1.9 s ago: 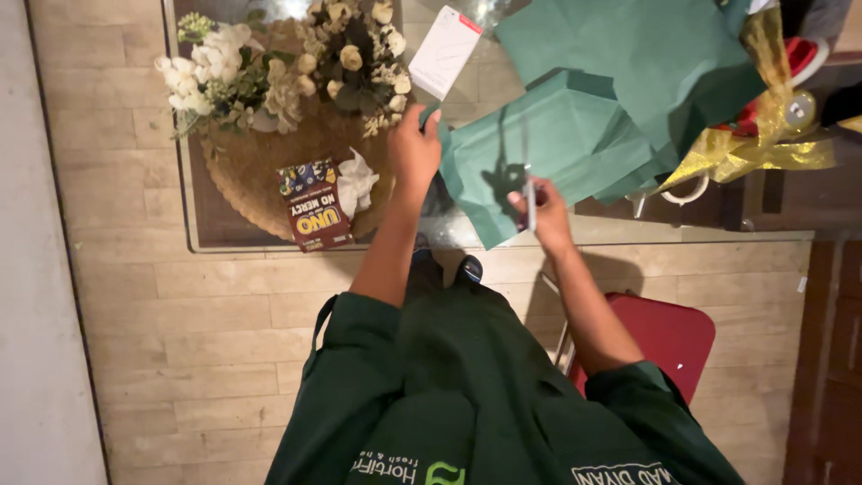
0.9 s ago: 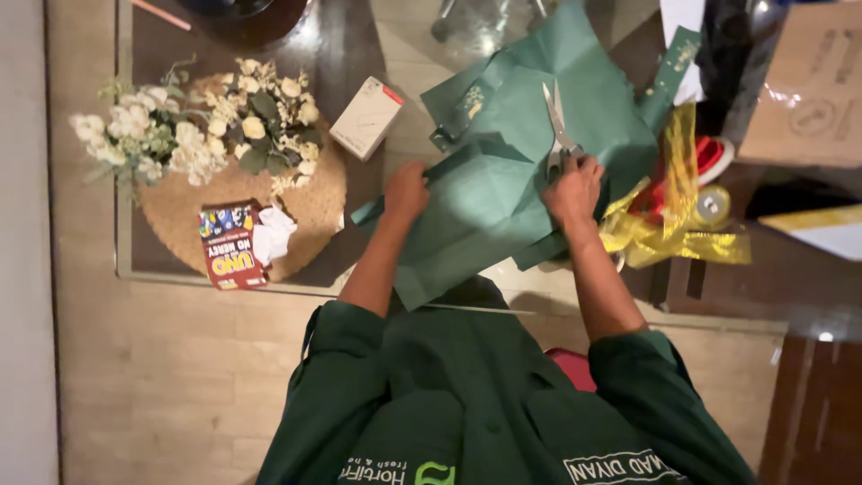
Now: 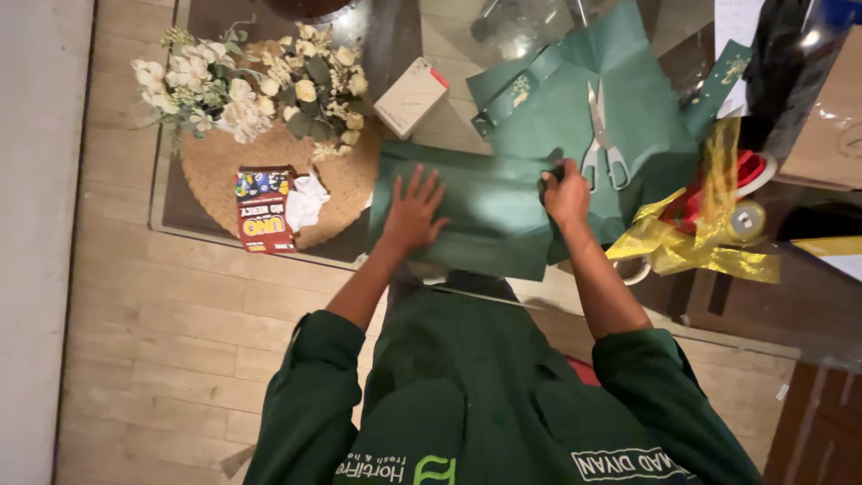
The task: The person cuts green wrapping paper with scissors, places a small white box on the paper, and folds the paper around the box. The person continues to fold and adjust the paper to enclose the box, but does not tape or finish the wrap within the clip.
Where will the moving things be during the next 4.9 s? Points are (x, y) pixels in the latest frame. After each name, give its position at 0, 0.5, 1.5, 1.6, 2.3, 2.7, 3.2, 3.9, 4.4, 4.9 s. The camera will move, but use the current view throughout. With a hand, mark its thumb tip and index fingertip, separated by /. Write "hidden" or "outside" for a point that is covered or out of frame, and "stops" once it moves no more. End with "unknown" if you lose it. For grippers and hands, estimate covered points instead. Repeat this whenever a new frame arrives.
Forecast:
cut sheet of green wrapping paper: (469, 212) (467, 206) (487, 192) (490, 195) (481, 191) stops
small white box with red stripe: (411, 97) (413, 86) (459, 227) (459, 229) (467, 237) (458, 234) stops
left hand: (445, 222)/(440, 185) (441, 266)/(445, 228) (432, 247)/(436, 220) (432, 246)/(435, 219) (427, 235)/(422, 229) (427, 236)/(434, 237) (432, 238)/(437, 237) (430, 243)/(448, 224) (428, 245)/(443, 221) (412, 247)/(419, 242)
right hand: (544, 173)/(561, 159) (453, 113)/(412, 66) (466, 258)/(476, 213) (465, 260)/(476, 218) (474, 260)/(472, 231) (468, 258)/(465, 231) (463, 257)/(465, 230) (462, 261)/(467, 229) (462, 260)/(466, 226) (465, 253)/(469, 219)

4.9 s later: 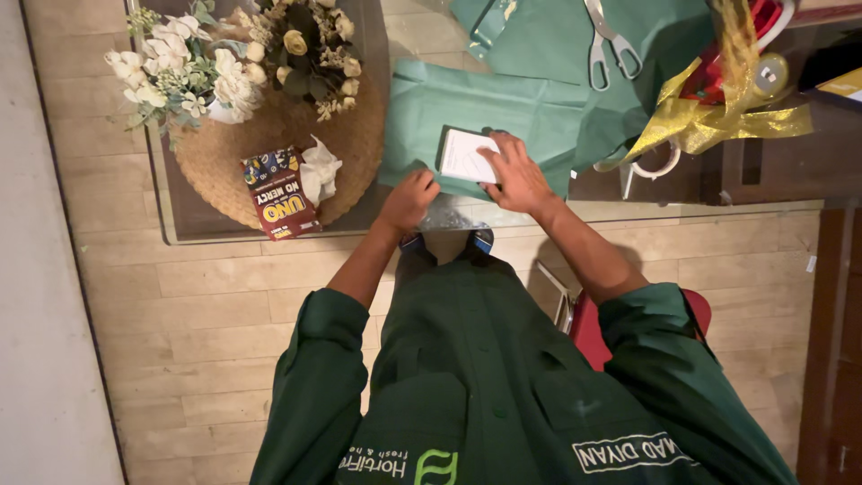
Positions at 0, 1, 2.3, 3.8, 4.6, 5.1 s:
cut sheet of green wrapping paper: (482, 121) (477, 118) (485, 121) (482, 116) (490, 151) (485, 158)
small white box with red stripe: (473, 156) (466, 137) (476, 140) (467, 134) (481, 151) (475, 155)
left hand: (427, 198)/(432, 190) (430, 192)/(437, 183) (451, 160)/(448, 153) (437, 163)/(439, 149) (465, 172)/(457, 138) (456, 171)/(447, 139)
right hand: (484, 187)/(480, 148) (480, 174)/(473, 137) (538, 184)/(547, 182) (477, 161)/(479, 119) (469, 166)/(495, 154) (469, 161)/(484, 158)

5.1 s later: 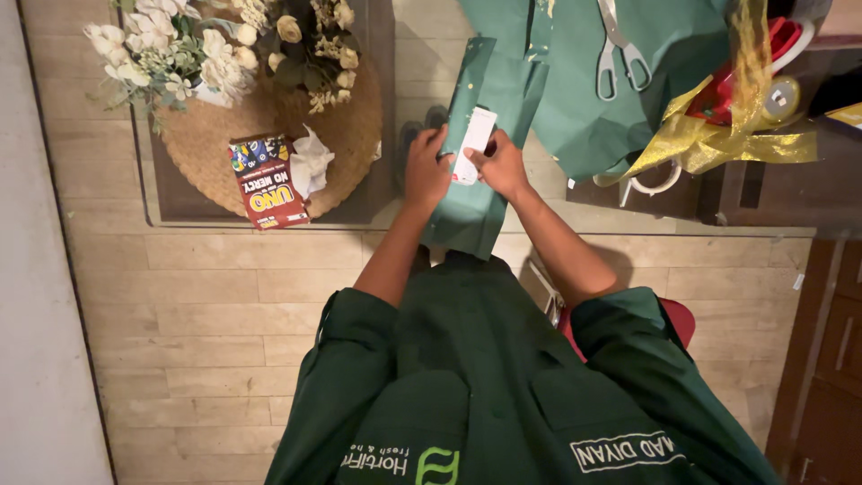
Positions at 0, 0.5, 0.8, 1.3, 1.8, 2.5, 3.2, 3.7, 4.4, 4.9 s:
cut sheet of green wrapping paper: (482, 148) (480, 146) (484, 139) (469, 137) (464, 135) (462, 134) (453, 131) (454, 145) (463, 141) (463, 143)
small white box with red stripe: (473, 144) (470, 139) (469, 136) (466, 134) (465, 128) (463, 131) (462, 127) (470, 142) stops
left hand: (452, 159)/(445, 126) (462, 158)/(450, 119) (463, 156)/(450, 118) (471, 161)/(452, 121) (473, 155)/(459, 130) (463, 162)/(461, 131) (470, 175)/(462, 138) (447, 178)/(468, 151) (457, 175)/(463, 133) (455, 174)/(464, 135)
right hand: (466, 150)/(481, 148) (464, 146)/(478, 151) (492, 157)/(517, 149) (482, 155)/(490, 157) (475, 171)/(469, 162) (472, 167)/(473, 132) (477, 175)/(469, 151) (492, 174)/(471, 116) (493, 174)/(477, 139) (491, 175)/(474, 141)

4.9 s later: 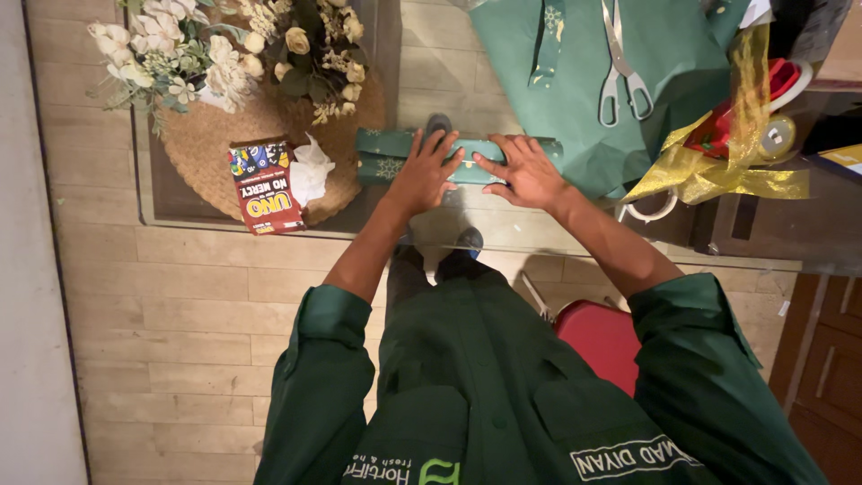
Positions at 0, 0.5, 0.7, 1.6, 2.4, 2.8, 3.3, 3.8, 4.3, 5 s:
cut sheet of green wrapping paper: (461, 159) (461, 163) (460, 162) (453, 158) (447, 162) (443, 163) (440, 176) (436, 174) (434, 170) (450, 152)
small white box with red stripe: (467, 162) (467, 167) (469, 167) (468, 165) (463, 164) (457, 164) (448, 180) (447, 179) (448, 181) (452, 162)
left hand: (451, 188)/(462, 151) (453, 196)/(462, 160) (454, 194)/(462, 159) (447, 186)/(460, 152) (448, 176)/(438, 164) (444, 170)/(438, 162) (438, 161)/(437, 153) (431, 159)/(444, 147) (439, 195)/(436, 177) (465, 205)/(445, 147)
right hand: (487, 192)/(472, 158) (485, 202)/(476, 165) (486, 197)/(478, 163) (496, 185)/(509, 175) (489, 177)/(496, 174) (476, 185)/(480, 156) (472, 186)/(474, 180) (469, 185)/(458, 154) (463, 188)/(458, 155) (501, 179)/(507, 179)

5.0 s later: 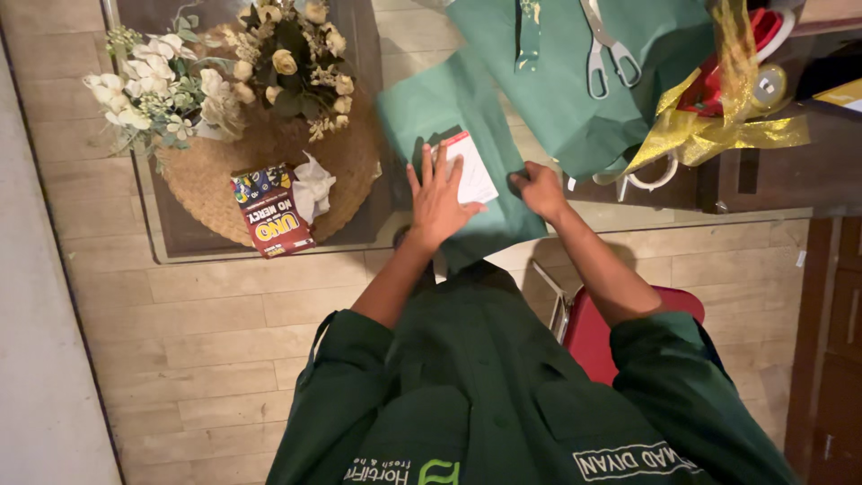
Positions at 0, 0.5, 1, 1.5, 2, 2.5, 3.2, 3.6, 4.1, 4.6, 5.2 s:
cut sheet of green wrapping paper: (461, 159) (455, 159) (450, 161) (453, 154) (444, 154) (464, 147) (462, 151) (476, 139) (483, 137) stops
small white box with red stripe: (466, 170) (458, 173) (462, 178) (475, 188) (475, 189) (476, 181) (465, 194) (464, 183) (463, 192) (467, 189) (472, 177)
left hand: (484, 210)/(457, 156) (469, 220)/(460, 165) (438, 210)/(445, 174) (455, 206)/(459, 169) (468, 240)/(470, 183) (460, 224)/(470, 173) (483, 231)/(469, 183) (458, 232)/(460, 225) (450, 237)/(454, 229) (462, 219)/(461, 212) (462, 195)/(465, 187)
right hand: (514, 178)/(520, 178) (496, 265)/(480, 232) (499, 239)/(483, 223) (484, 221)/(498, 221) (480, 210)/(491, 188) (508, 173)/(501, 174) (492, 188)/(487, 181) (479, 183)/(487, 164) (480, 191)/(483, 177) (478, 217)/(475, 179) (491, 207)/(484, 176)

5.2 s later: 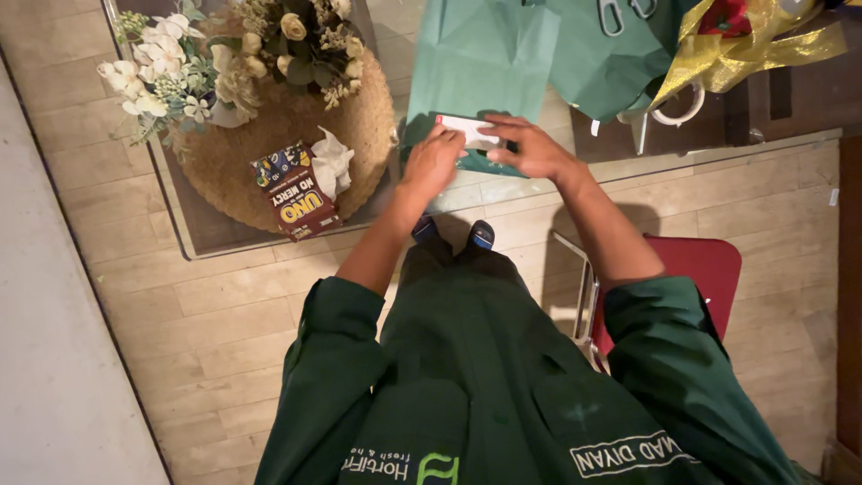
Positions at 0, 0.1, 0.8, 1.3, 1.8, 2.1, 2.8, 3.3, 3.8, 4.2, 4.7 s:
cut sheet of green wrapping paper: (478, 84) (483, 83) (487, 87) (479, 88) (479, 89) (481, 86) (483, 81) (500, 87) (492, 94) (494, 96) (498, 98)
small white box with red stripe: (467, 133) (472, 133) (473, 136) (472, 138) (471, 138) (474, 137) (470, 138) (472, 130) (458, 152) (463, 149) (465, 147)
left hand: (459, 154)/(462, 145) (459, 152)/(460, 148) (459, 150)/(450, 140) (445, 157)/(433, 144) (444, 156)/(454, 118) (454, 182)/(457, 124) (457, 179)/(469, 154) (456, 169)/(462, 146) (440, 188)/(449, 179) (453, 175)/(454, 171) (453, 175)/(451, 172)
right hand: (490, 163)/(480, 131) (495, 171)/(486, 136) (490, 161)/(504, 154) (494, 161)/(507, 153) (493, 161)/(508, 151) (494, 160)/(506, 140) (491, 168)/(503, 146) (490, 170)/(496, 123) (485, 162)/(484, 140) (491, 157)/(489, 133) (478, 187)/(492, 134)

